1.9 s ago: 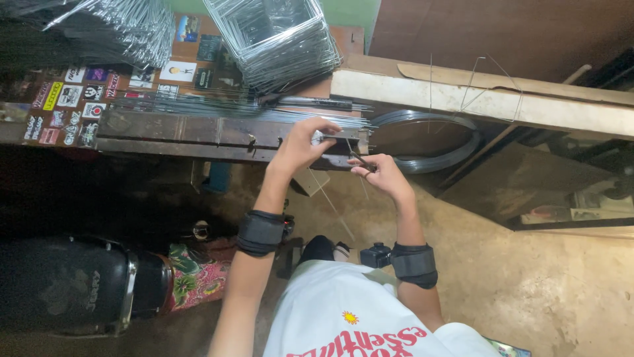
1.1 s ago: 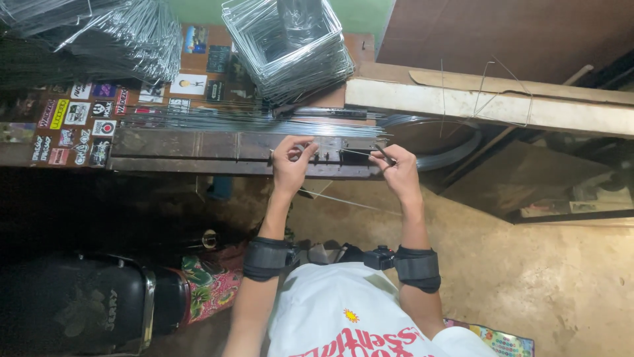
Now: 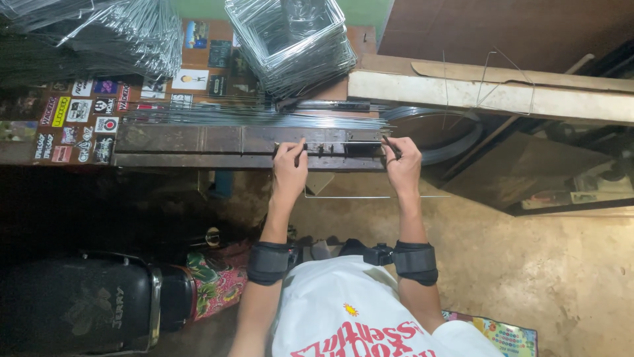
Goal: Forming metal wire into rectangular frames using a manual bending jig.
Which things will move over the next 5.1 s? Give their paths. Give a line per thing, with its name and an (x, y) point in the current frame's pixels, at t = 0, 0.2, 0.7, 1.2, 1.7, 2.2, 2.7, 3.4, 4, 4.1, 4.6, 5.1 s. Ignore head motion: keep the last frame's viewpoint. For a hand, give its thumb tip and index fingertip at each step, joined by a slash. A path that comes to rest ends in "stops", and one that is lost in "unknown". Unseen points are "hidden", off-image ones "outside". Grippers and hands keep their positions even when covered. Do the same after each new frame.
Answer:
metal hand bending tool: (392, 148) (397, 147) (395, 147) (396, 145) (415, 139) (433, 137) (420, 124) (402, 112) (404, 113) (406, 116) (421, 135) (424, 154)
right hand: (385, 145)/(385, 139) (390, 145)/(390, 139) (389, 146)/(389, 140) (391, 145)/(389, 140) (406, 133)/(410, 128) (401, 138)/(411, 136) (395, 145)/(411, 134) (394, 145)/(401, 126) (391, 144)/(401, 129) (391, 145)/(403, 131) (394, 147)/(408, 146) (395, 150)/(407, 160)

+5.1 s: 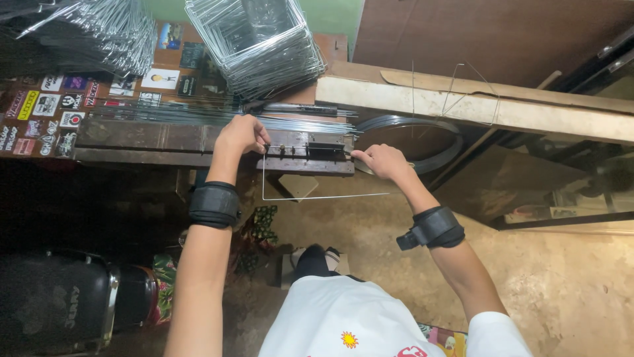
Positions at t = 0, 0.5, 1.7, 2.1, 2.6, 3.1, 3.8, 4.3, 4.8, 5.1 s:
bent metal wire: (263, 176) (265, 174) (264, 176) (263, 179) (263, 177) (262, 178) (264, 178) (259, 166) (262, 151) (263, 168)
metal hand bending tool: (381, 160) (377, 157) (383, 158) (383, 169) (380, 173) (385, 164) (373, 189) (383, 174) (382, 168) (371, 159)
left hand: (261, 153)/(265, 141) (259, 150)/(263, 141) (262, 153)/(264, 143) (262, 155)/(264, 146) (259, 153)/(264, 144) (256, 153)/(264, 145) (262, 154)/(265, 143) (266, 144)/(263, 131) (263, 131)/(266, 131) (252, 118)/(263, 130)
right hand: (352, 154)/(367, 165) (352, 152)/(364, 161) (352, 154)/(370, 163) (351, 159)/(369, 172) (349, 158)/(368, 173) (352, 162)/(366, 163) (364, 198)/(356, 189) (374, 175)/(366, 169) (376, 155)/(367, 142) (366, 154)/(356, 141)

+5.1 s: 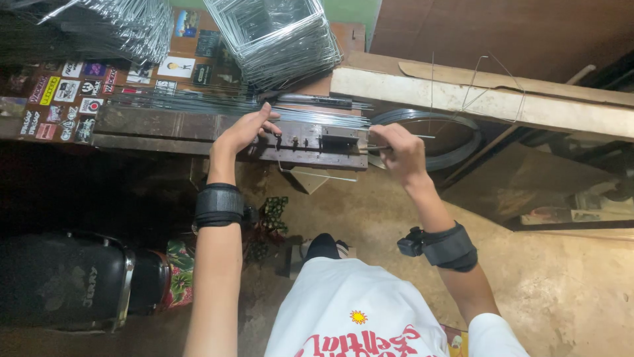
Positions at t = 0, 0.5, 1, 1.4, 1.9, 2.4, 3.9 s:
bent metal wire: (278, 154) (274, 167) (274, 171) (272, 170) (275, 164) (271, 168) (269, 168)
metal hand bending tool: (387, 147) (383, 154) (384, 156) (384, 155) (389, 136) (384, 127) (366, 109)
left hand: (268, 104)/(279, 117) (276, 152)/(280, 118) (276, 150)/(280, 126) (270, 144)/(278, 126) (274, 140)/(278, 131) (269, 141)/(276, 135) (263, 140)/(271, 134)
right hand: (382, 142)/(372, 128) (381, 154)/(368, 139) (386, 158)/(369, 141) (388, 159)/(370, 142) (375, 140)/(378, 129) (364, 138)/(378, 135) (353, 137)/(360, 122)

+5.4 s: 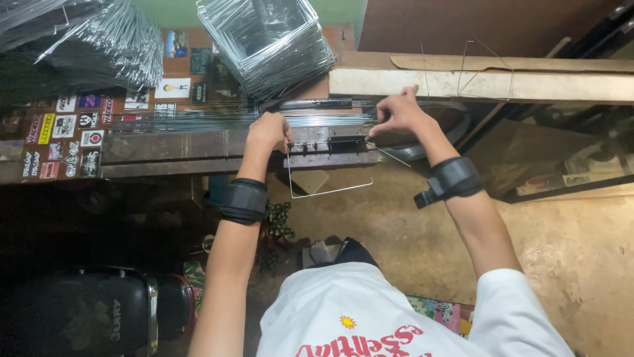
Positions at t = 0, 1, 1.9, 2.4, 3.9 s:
metal hand bending tool: (392, 117) (396, 114) (401, 123) (405, 135) (405, 158)
right hand: (371, 135)/(387, 122) (376, 137)/(390, 121) (378, 140)/(391, 133) (380, 144)/(393, 141) (376, 145)/(391, 156)

